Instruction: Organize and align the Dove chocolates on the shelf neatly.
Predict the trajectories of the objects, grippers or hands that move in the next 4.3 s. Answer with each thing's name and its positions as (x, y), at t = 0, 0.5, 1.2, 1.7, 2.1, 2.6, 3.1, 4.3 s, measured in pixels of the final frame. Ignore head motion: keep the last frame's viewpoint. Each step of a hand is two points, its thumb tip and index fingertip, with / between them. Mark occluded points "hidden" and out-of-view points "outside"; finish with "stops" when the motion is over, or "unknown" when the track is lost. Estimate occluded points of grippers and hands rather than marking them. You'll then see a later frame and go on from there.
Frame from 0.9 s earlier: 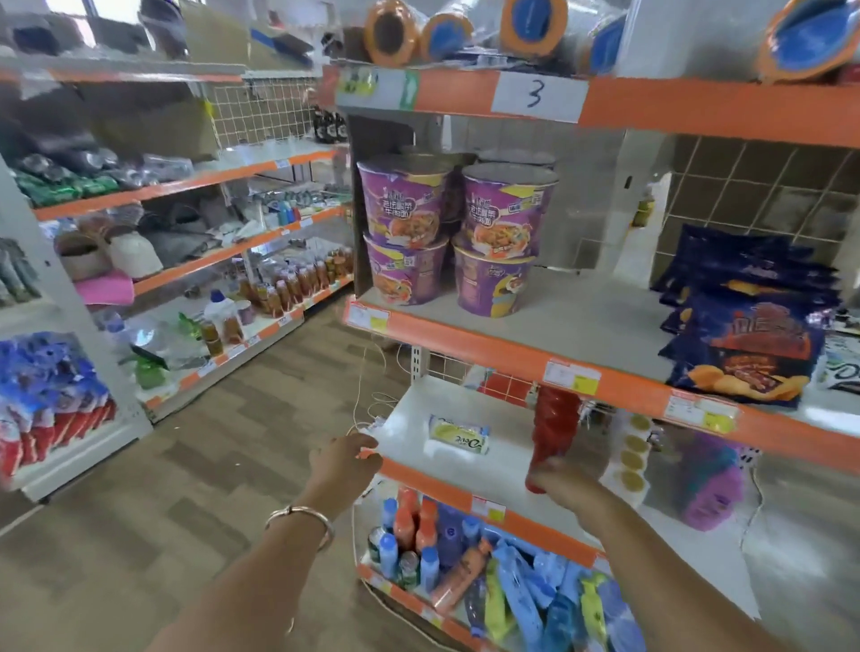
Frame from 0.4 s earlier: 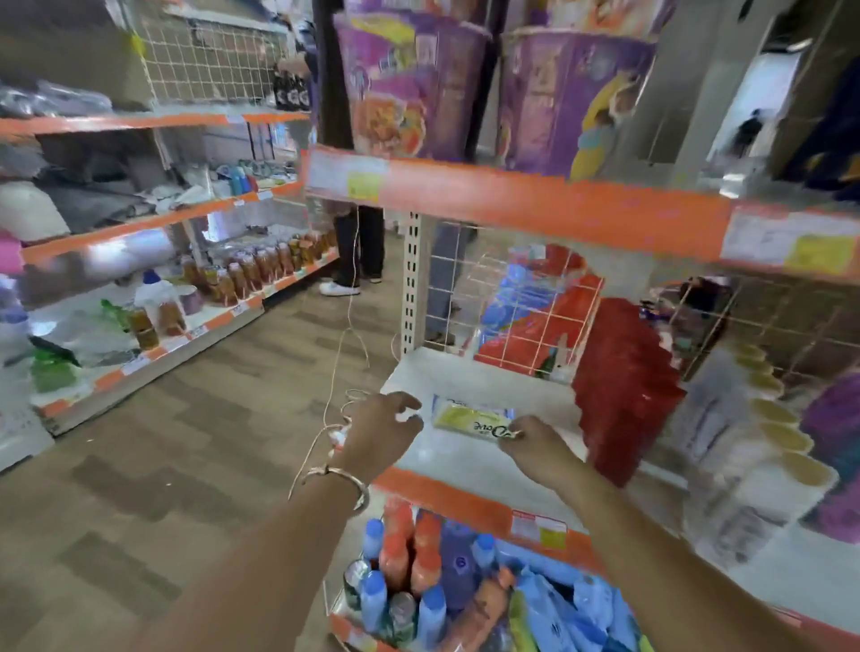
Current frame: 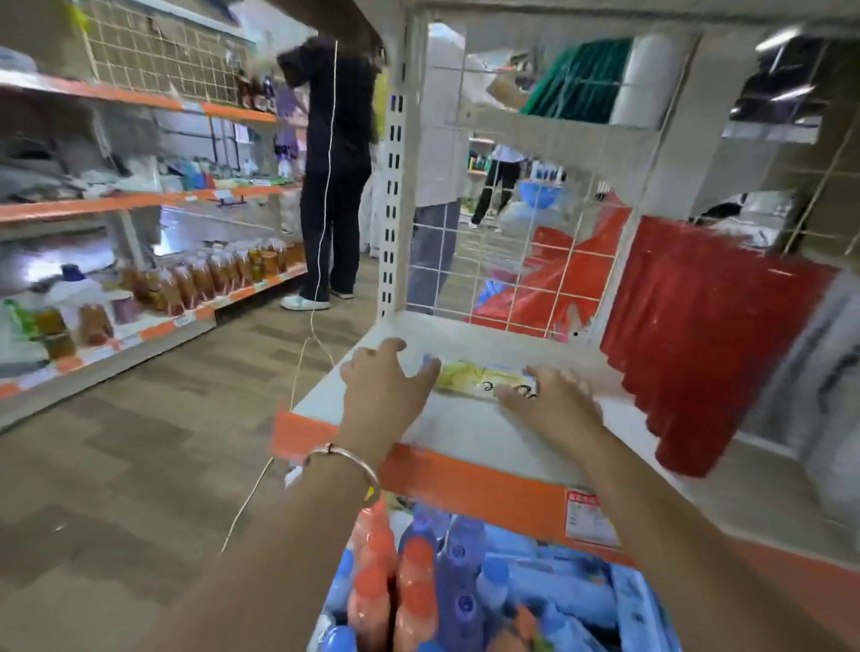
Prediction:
yellow Dove chocolate bar: (478, 382) (475, 383) (496, 401) (489, 398) (501, 385) (726, 25) hidden hidden
blue Dove chocolate bar: hidden (442, 357) (450, 363) (474, 365) (493, 324) (593, 131) hidden outside
left hand: (434, 357)/(403, 343) (436, 375)/(420, 375) (454, 402)/(436, 399) (447, 389)/(447, 381) (456, 390)/(453, 395) outside/(505, 99) unknown
right hand: (498, 385)/(527, 368) (493, 387)/(494, 369) (455, 390)/(494, 395) (501, 373)/(509, 363) (532, 339)/(534, 333) (689, 162)/(687, 142) unknown

